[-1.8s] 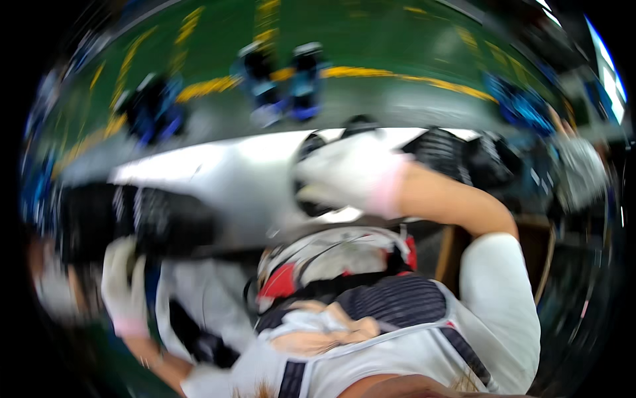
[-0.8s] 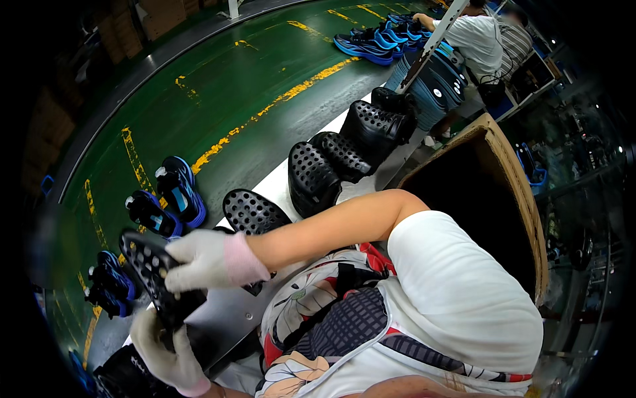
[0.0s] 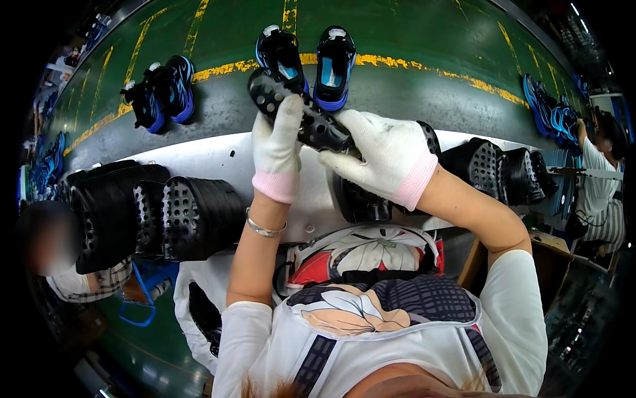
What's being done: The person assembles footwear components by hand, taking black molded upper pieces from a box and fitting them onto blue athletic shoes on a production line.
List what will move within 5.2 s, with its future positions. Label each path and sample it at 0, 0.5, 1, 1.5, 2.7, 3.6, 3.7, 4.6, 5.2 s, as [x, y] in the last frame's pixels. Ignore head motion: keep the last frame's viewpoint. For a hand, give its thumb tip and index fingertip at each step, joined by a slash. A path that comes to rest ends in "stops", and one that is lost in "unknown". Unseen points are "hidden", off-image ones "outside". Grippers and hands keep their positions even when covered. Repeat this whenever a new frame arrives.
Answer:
black perforated plastic shoe insert: [298, 111] [348, 73] [341, 54] [335, 53] hidden hidden hidden hidden hidden
black and blue athletic shoe: [335, 68] [328, 56] [333, 58] [327, 56] [279, 53] stops
black perforated plastic shoe insert: hidden hidden hidden hidden [487, 273] [511, 256] [513, 252] [487, 165] [512, 160]
left hand: [284, 98]/[292, 88] [336, 103]/[336, 85] [358, 90]/[352, 81] [354, 95]/[347, 92] [327, 69]/[318, 49] [440, 140]/[439, 119] [456, 161]/[453, 137] [460, 138]/[457, 148] [461, 139]/[454, 114]
right hand: [326, 159]/[341, 125] [364, 80]/[389, 94] [347, 52]/[373, 65] [340, 72]/[348, 68] [498, 274]/[494, 279] [510, 274]/[505, 248] [511, 273]/[506, 242] [476, 181]/[454, 161] [462, 222]/[462, 159]

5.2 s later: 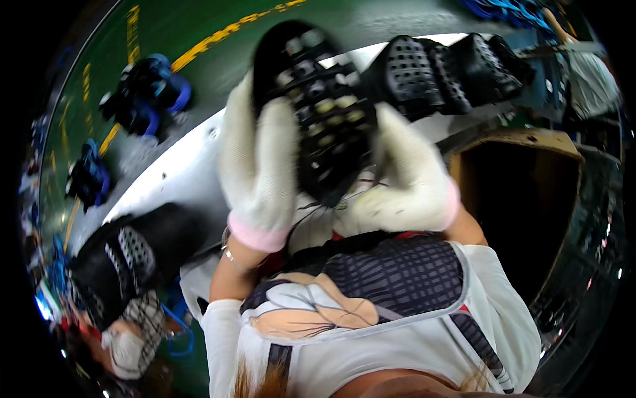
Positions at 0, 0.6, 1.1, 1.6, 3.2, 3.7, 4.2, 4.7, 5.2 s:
black perforated plastic shoe insert: [316, 111] [236, 229] [159, 247] [136, 256] stops
black perforated plastic shoe insert: hidden hidden hidden hidden hidden hidden [498, 222] [346, 225] [286, 182]
black perforated plastic shoe insert: hidden hidden hidden hidden hidden hidden [498, 227] [357, 217] [270, 157]
left hand: [272, 105]/[276, 67] [217, 246]/[221, 184] [163, 287]/[131, 277] [142, 285]/[140, 290] [224, 179]/[230, 160] [231, 175]/[235, 157] [239, 168]/[247, 152] [329, 235]/[350, 157] [219, 193]/[213, 124]
right hand: [345, 206]/[332, 110] [268, 195]/[243, 118] [212, 236]/[200, 216] unknown

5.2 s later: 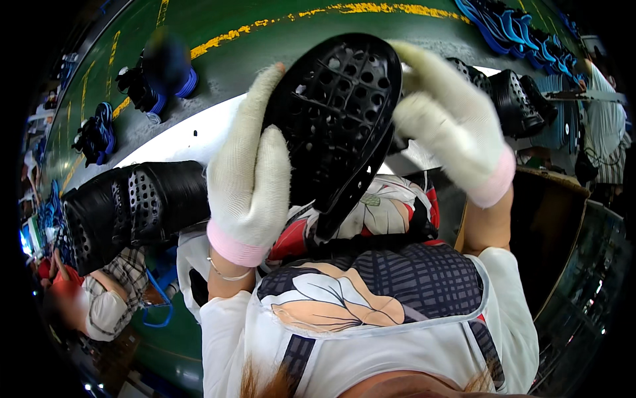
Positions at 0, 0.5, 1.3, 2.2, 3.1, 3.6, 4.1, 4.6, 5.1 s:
black perforated plastic shoe insert: [343, 139] [344, 120] [359, 114] [353, 121] [444, 125] [343, 97] [327, 104] [458, 152] [499, 242]
black perforated plastic shoe insert: [333, 114] [343, 108] [425, 168] [520, 162] [525, 212] [552, 205] [536, 191] [567, 194] [569, 229]
left hand: [275, 138]/[281, 79] [309, 136]/[301, 82] [350, 152]/[368, 117] [299, 156]/[317, 115] [450, 189]/[454, 81] [350, 178]/[325, 103] [350, 172]/[285, 94] [523, 227]/[482, 101] [534, 212]/[524, 165]
right hand: [401, 97]/[385, 52] [393, 91]/[367, 74] [447, 85]/[416, 60] [550, 94]/[512, 69] [499, 159]/[468, 147] [532, 160]/[476, 167] [498, 145]/[452, 160] [558, 202]/[514, 154] [553, 217]/[525, 194]

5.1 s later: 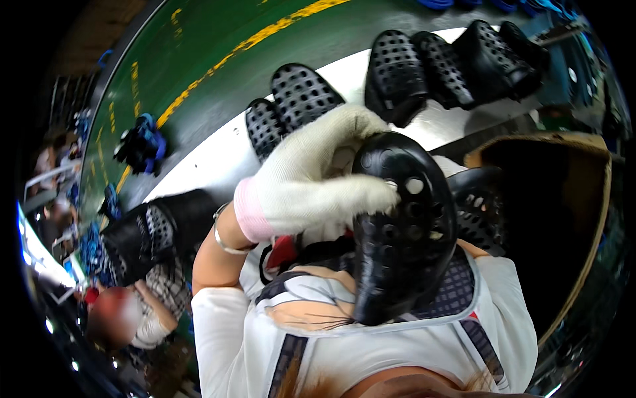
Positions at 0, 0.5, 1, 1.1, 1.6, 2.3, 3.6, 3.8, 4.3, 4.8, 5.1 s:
black perforated plastic shoe insert: [402, 227] [251, 126] [413, 41] [445, 30] [519, 30] [522, 57] stops
black perforated plastic shoe insert: [479, 209] [472, 181] [467, 186] [466, 186] [467, 177] [469, 169] [419, 112] [414, 109] [404, 110] [366, 126] [174, 209]
left hand: [379, 195]/[380, 135] [185, 90]/[191, 52] outside outside outside [542, 73]/[538, 64] [418, 129]/[424, 136] [408, 129]/[419, 132] [395, 143]/[412, 128] [352, 216]/[371, 157] [230, 267]/[182, 210]
right hand: [409, 198]/[368, 174] [416, 180]/[380, 170] [440, 166]/[410, 170] [441, 165]/[412, 170] [448, 162]/[421, 169] [458, 153]/[432, 150] [461, 82]/[445, 58] [459, 81]/[439, 55] [445, 86]/[431, 55] [386, 99]/[374, 63] [327, 185]/[315, 122]

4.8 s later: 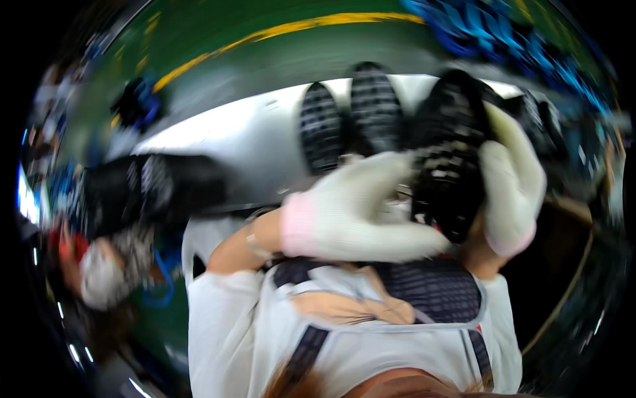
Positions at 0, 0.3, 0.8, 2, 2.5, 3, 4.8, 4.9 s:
black perforated plastic shoe insert: [449, 154] [220, 139] [154, 188] [164, 158] stops
left hand: [440, 237]/[447, 185] [248, 256]/[198, 162] [172, 203]/[132, 193] [301, 115]/[310, 94] [333, 96]/[340, 73] [369, 101]/[377, 80] [459, 115]/[465, 112] [460, 114]/[465, 114]
right hand: [488, 142]/[479, 104] [439, 200]/[419, 131] [422, 187]/[398, 152] [515, 264]/[510, 266] [500, 270]/[507, 283] [490, 265]/[499, 277] [495, 276]/[502, 221] [497, 275]/[503, 222]

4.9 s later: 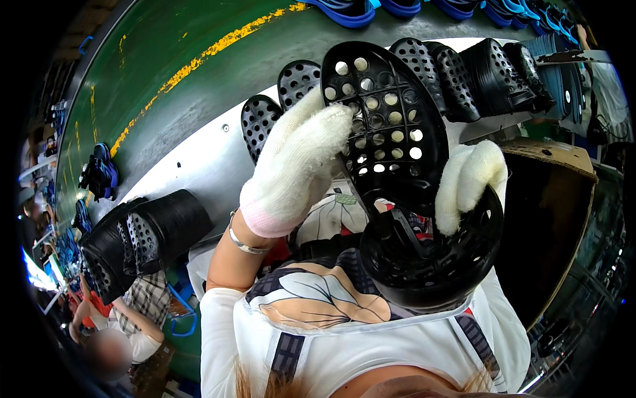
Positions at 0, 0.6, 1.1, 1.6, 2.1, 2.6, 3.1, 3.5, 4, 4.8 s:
black perforated plastic shoe insert: [383, 124] [377, 112] [92, 269] [127, 231] [127, 234] stops
black perforated plastic shoe insert: [429, 254] [383, 233] [376, 184] [379, 159] [341, 121] [336, 107] [271, 121] [287, 129] [289, 131] [366, 131]
black perforated plastic shoe insert: [433, 242] [391, 221] [380, 171] [385, 136] [376, 87] [393, 87] [447, 82] [437, 85] [447, 95] [481, 116]
left hand: [336, 109]/[367, 89] [348, 109]/[385, 95] [109, 262]/[84, 261] [124, 244]/[119, 232] [155, 221]/[133, 178] [361, 182]/[305, 78] [210, 165]/[295, 104] [244, 152]/[270, 125] [251, 160]/[278, 137] [341, 172]/[361, 120]
right hand: [463, 263]/[457, 201] [424, 247]/[427, 186] [404, 209]/[411, 145] [410, 170]/[407, 110] [403, 114]/[385, 81] [399, 152]/[397, 111] [499, 105]/[470, 78] [486, 104]/[465, 81] [486, 116]/[475, 97] [510, 141]/[502, 125]

